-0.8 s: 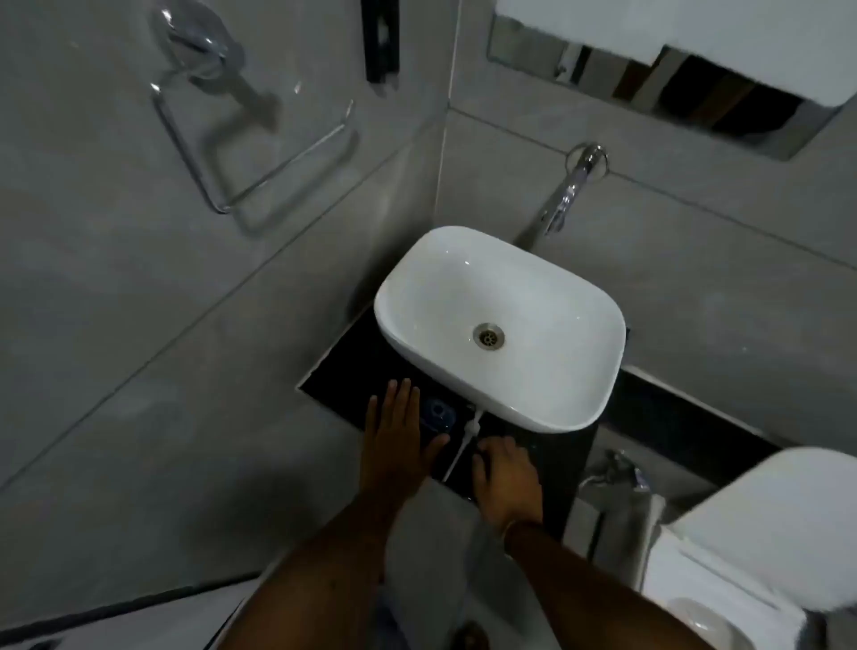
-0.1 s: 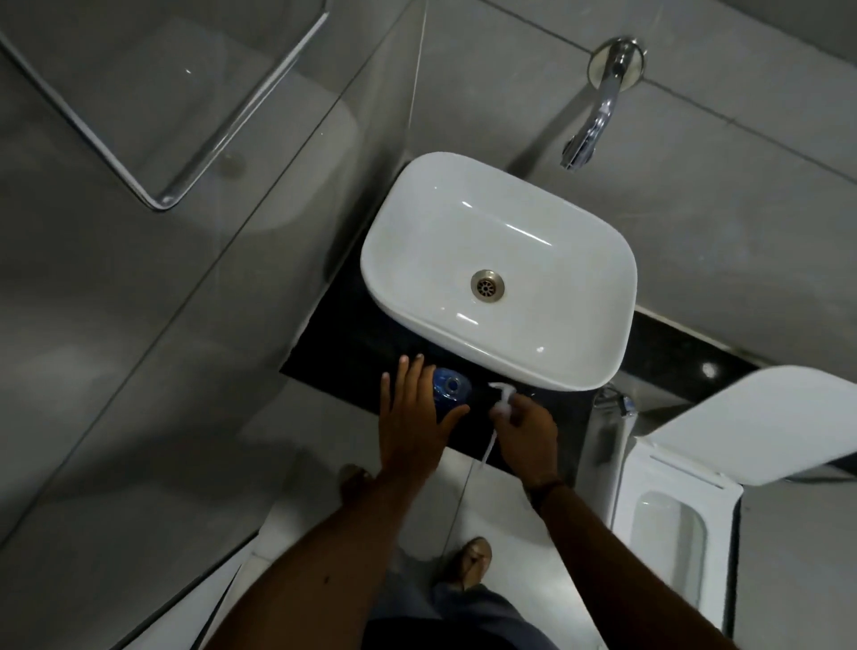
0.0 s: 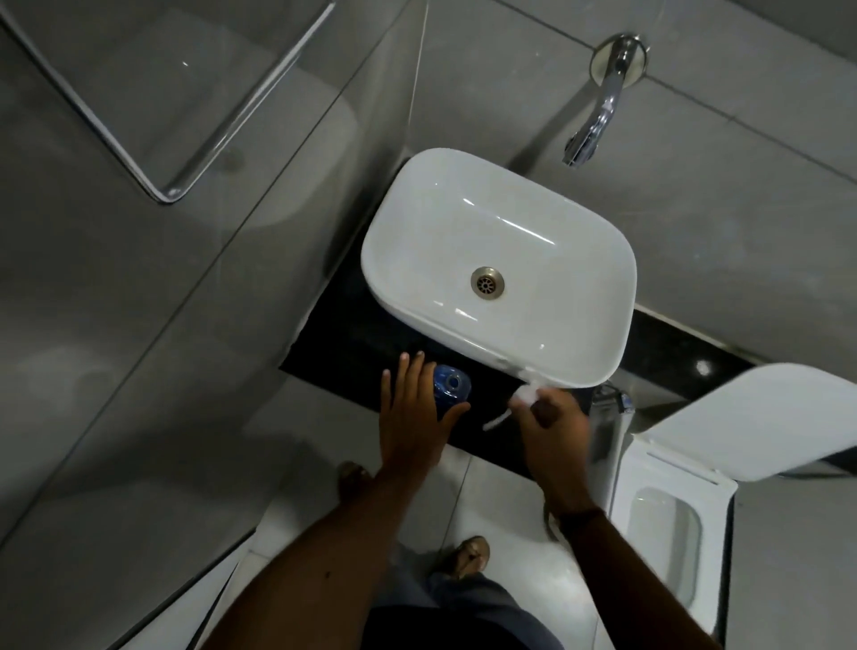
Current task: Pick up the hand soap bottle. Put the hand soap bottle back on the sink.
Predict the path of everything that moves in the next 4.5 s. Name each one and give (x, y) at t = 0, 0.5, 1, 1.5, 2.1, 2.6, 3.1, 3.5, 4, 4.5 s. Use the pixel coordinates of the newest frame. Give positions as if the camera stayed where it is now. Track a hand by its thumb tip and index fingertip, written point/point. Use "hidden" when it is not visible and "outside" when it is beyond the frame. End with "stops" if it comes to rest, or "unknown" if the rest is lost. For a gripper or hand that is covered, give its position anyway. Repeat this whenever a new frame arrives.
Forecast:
white soap pump with tube: (524, 398) (486, 364) (455, 375) stops
left hand: (467, 402)/(427, 364) (466, 401)/(427, 364) (456, 398)/(427, 366) (444, 392)/(425, 365) (442, 390)/(425, 367) (447, 389)/(427, 366) (454, 393)/(427, 366) (463, 397)/(428, 368) (457, 393)/(427, 368) (454, 397)/(427, 365)
right hand: (515, 402)/(522, 404) (476, 373)/(482, 358) (447, 390)/(456, 371) (440, 399)/(468, 396) (442, 403)/(472, 398) (445, 406)/(461, 377) (433, 390)/(457, 377) (457, 384)/(455, 353) (448, 388)/(456, 362) (431, 389)/(457, 370)

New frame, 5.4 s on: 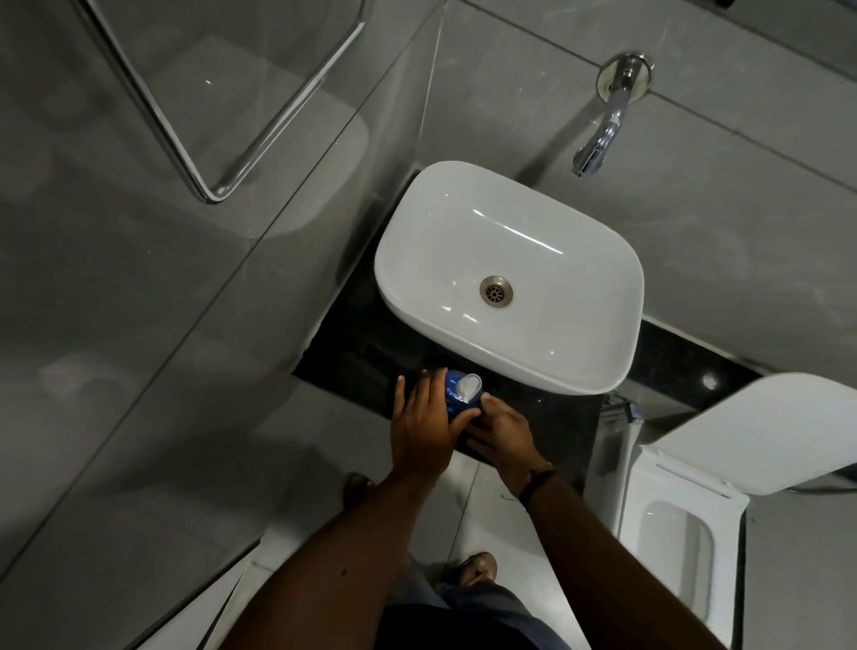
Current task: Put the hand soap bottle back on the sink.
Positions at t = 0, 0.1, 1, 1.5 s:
blue hand soap bottle: (461, 395) (460, 393) (361, 339) (358, 339)
white soap pump with tube: (467, 387) (467, 386) (361, 327) (357, 328)
left hand: (476, 406)/(439, 376) (475, 405)/(440, 376) (377, 348)/(341, 321) (378, 346)/(331, 315)
right hand: (484, 397)/(471, 394) (484, 397)/(471, 395) (380, 340)/(371, 342) (380, 336)/(372, 339)

